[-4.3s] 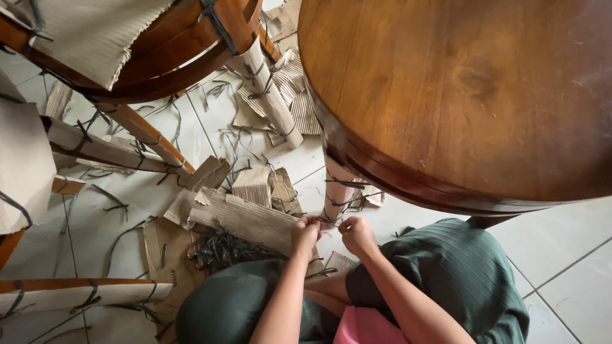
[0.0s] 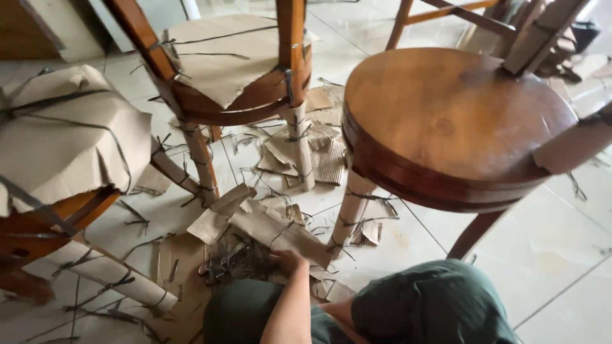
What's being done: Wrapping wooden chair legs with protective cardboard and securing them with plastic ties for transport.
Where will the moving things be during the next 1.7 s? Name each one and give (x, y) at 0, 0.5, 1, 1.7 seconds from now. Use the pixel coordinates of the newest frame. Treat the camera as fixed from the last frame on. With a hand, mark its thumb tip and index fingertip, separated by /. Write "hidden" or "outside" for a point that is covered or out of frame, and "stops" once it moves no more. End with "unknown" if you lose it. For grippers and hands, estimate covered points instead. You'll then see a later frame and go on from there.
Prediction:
long brown cardboard strip: (279, 233) (325, 235) (336, 204) (443, 247)
left hand: (284, 251)/(269, 249) (320, 238)/(318, 233) (315, 227)/(324, 228) (385, 274)/(385, 259)

